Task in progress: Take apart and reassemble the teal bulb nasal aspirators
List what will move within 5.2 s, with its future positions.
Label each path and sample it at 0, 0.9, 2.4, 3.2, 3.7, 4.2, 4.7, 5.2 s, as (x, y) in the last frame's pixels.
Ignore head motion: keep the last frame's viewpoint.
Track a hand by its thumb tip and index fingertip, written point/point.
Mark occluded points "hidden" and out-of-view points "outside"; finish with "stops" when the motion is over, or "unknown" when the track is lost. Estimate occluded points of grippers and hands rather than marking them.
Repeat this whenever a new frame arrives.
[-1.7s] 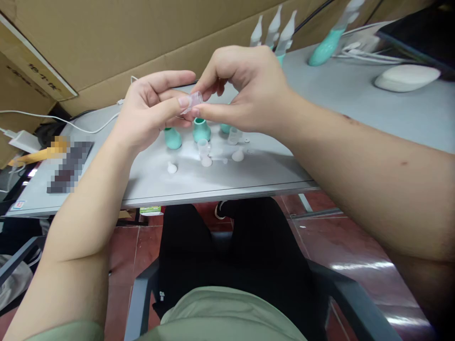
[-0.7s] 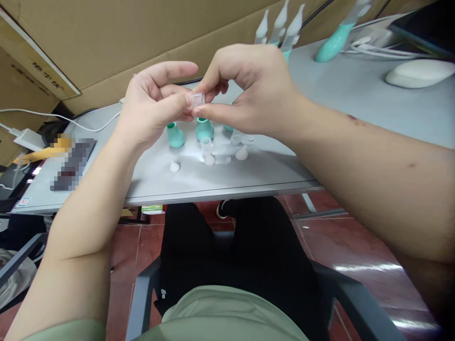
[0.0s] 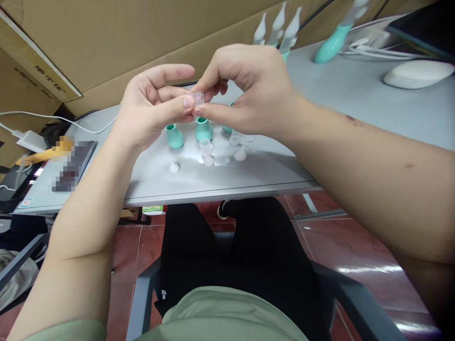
teal rubber bulb: (174, 137) (174, 120) (174, 109) (178, 113) (178, 113) (178, 115) (181, 117) (158, 97)
clear plastic connector tube: (197, 99) (208, 71) (199, 96) (200, 104) (201, 104) (201, 108) (200, 110) (179, 87)
left hand: (197, 102)/(193, 73) (184, 129)/(183, 120) (198, 111)/(189, 106) (198, 119)/(194, 108) (197, 120)/(194, 108) (201, 121)/(194, 114) (201, 123)/(194, 118) (177, 100)/(168, 97)
right hand: (188, 111)/(199, 102) (201, 83)/(213, 66) (200, 106)/(199, 96) (195, 119)/(198, 105) (196, 119)/(200, 105) (197, 121)/(199, 108) (197, 122)/(198, 113) (182, 128)/(177, 110)

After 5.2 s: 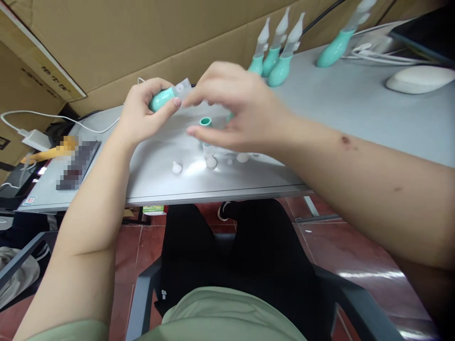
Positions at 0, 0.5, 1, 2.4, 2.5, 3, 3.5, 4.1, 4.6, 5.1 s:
teal rubber bulb: (163, 99) (169, 108) (171, 108) (169, 104) (169, 105) (169, 108) (169, 106) (174, 106) (179, 122) (173, 121)
clear plastic connector tube: (183, 89) (189, 101) (191, 99) (194, 98) (194, 100) (194, 104) (194, 101) (197, 95) (180, 100) (167, 105)
white pointed nozzle tip: (176, 168) (179, 168) (207, 86) (207, 96) (207, 97) (207, 102) (207, 99) (212, 89) (182, 82) (161, 93)
left hand: (181, 103)/(172, 99) (190, 112)/(178, 108) (191, 111)/(186, 106) (192, 114)/(174, 99) (193, 115)/(176, 100) (196, 116)/(181, 104) (198, 114)/(181, 101) (200, 106)/(185, 98) (193, 109)/(180, 101) (183, 120)/(167, 102)
right hand: (186, 130)/(181, 112) (182, 163)/(196, 169) (205, 84)/(217, 82) (205, 102)/(202, 92) (206, 103)/(203, 94) (207, 107)/(202, 102) (204, 105)/(203, 99) (203, 101)/(207, 92) (206, 105)/(204, 83) (209, 121)/(207, 122)

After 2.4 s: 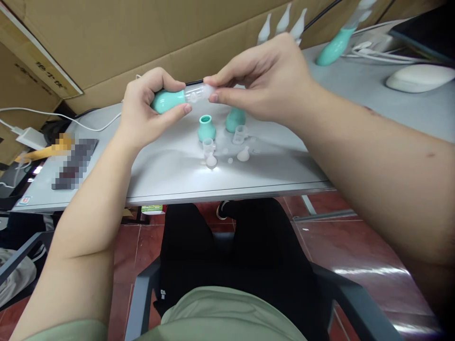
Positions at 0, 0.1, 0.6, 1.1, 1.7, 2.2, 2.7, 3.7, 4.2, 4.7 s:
teal rubber bulb: (168, 100) (169, 101) (169, 105) (169, 102) (174, 102) (179, 119) (172, 119) (177, 109) (177, 109) hidden
clear plastic connector tube: (195, 94) (195, 96) (195, 100) (195, 98) (198, 91) (180, 97) (166, 102) (171, 98) (171, 98) hidden
white pointed nozzle tip: (209, 92) (209, 93) (209, 98) (209, 95) (215, 85) (183, 78) (161, 90) (166, 86) stops
white pointed nozzle tip: (211, 160) (211, 160) (211, 160) (211, 160) (211, 160) (211, 160) (211, 160) (211, 160) (212, 161) (206, 135)
left hand: (192, 111)/(175, 96) (194, 112)/(176, 97) (197, 112)/(181, 100) (199, 111)/(181, 97) (202, 102)/(186, 94) (193, 105)/(180, 98) (183, 117)/(166, 99) (214, 164)/(211, 154) (208, 159)/(201, 162) (209, 145)/(192, 136)
right hand: (207, 98)/(203, 88) (208, 99)/(204, 90) (208, 104)/(204, 99) (205, 101)/(205, 95) (205, 96)/(208, 87) (207, 101)/(205, 78) (210, 118)/(208, 119) unknown

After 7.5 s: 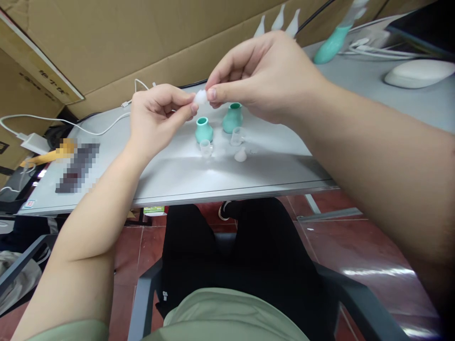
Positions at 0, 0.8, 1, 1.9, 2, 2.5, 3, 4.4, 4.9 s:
white pointed nozzle tip: (200, 98) (201, 97) (201, 98) (199, 101) (200, 104) (200, 102) (201, 107) (193, 158) (192, 160)
left hand: (197, 108)/(192, 107) (194, 104)/(189, 107) (198, 101)/(187, 107) (200, 112)/(189, 112) (201, 115)/(189, 114) (200, 105)/(183, 110) (199, 107)/(186, 111) (193, 164)/(190, 157) (206, 153)/(208, 144)
right hand: (202, 99)/(208, 94) (202, 98)/(210, 87) (199, 102)/(213, 90) (205, 97)/(207, 101) (202, 102)/(207, 103) (198, 106)/(205, 96) (197, 108)/(206, 100) unknown

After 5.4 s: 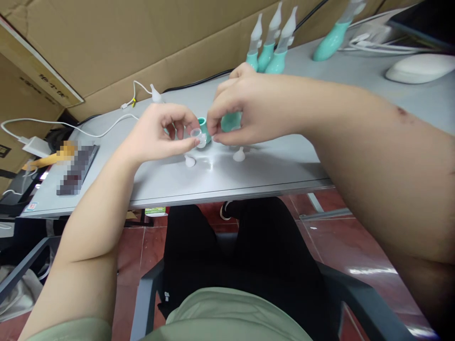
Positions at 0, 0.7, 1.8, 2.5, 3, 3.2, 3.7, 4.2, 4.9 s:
clear plastic connector tube: (198, 138) (190, 108) (193, 110) (193, 110) (191, 116) (193, 112) (193, 115) (193, 115) (211, 74)
small translucent valve cap: (213, 138) (199, 104) (198, 107) (197, 109) (192, 114) (193, 108) hidden hidden (213, 66)
left hand: (203, 143)/(195, 137) (189, 103)/(188, 95) (197, 104)/(196, 95) (198, 107)/(197, 94) (189, 101)/(190, 76) (192, 102)/(195, 84) (193, 112)/(197, 94) (194, 114)/(198, 92) (203, 123)/(199, 102)
right hand: (214, 137)/(220, 132) (197, 110)/(202, 105) (195, 109)/(200, 104) (195, 117)/(199, 94) (200, 116)/(200, 108) (200, 113)/(205, 107) (197, 116)/(203, 112) (194, 120)/(203, 115) (217, 78)/(227, 69)

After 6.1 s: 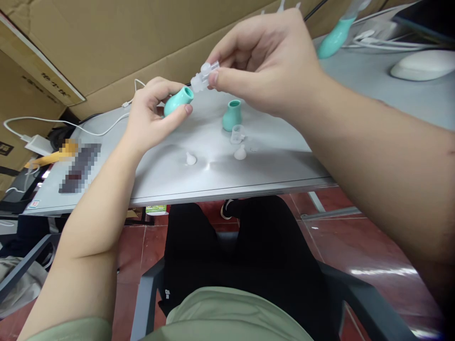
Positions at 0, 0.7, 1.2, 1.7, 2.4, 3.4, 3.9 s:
teal rubber bulb: (178, 101) (174, 105) (175, 111) (176, 112) (175, 113) (174, 110) (165, 104)
clear plastic connector tube: (204, 78) (202, 92) (201, 103) (202, 106) (201, 108) (198, 100) (187, 95)
small translucent valve cap: (206, 69) (205, 88) (203, 101) (204, 102) (204, 105) (198, 96) (186, 94)
right hand: (208, 80)/(208, 73) (207, 98)/(203, 91) (205, 111)/(205, 105) (205, 117)/(206, 107) (205, 118)/(206, 109) (200, 114)/(202, 102) (189, 148)/(190, 145)

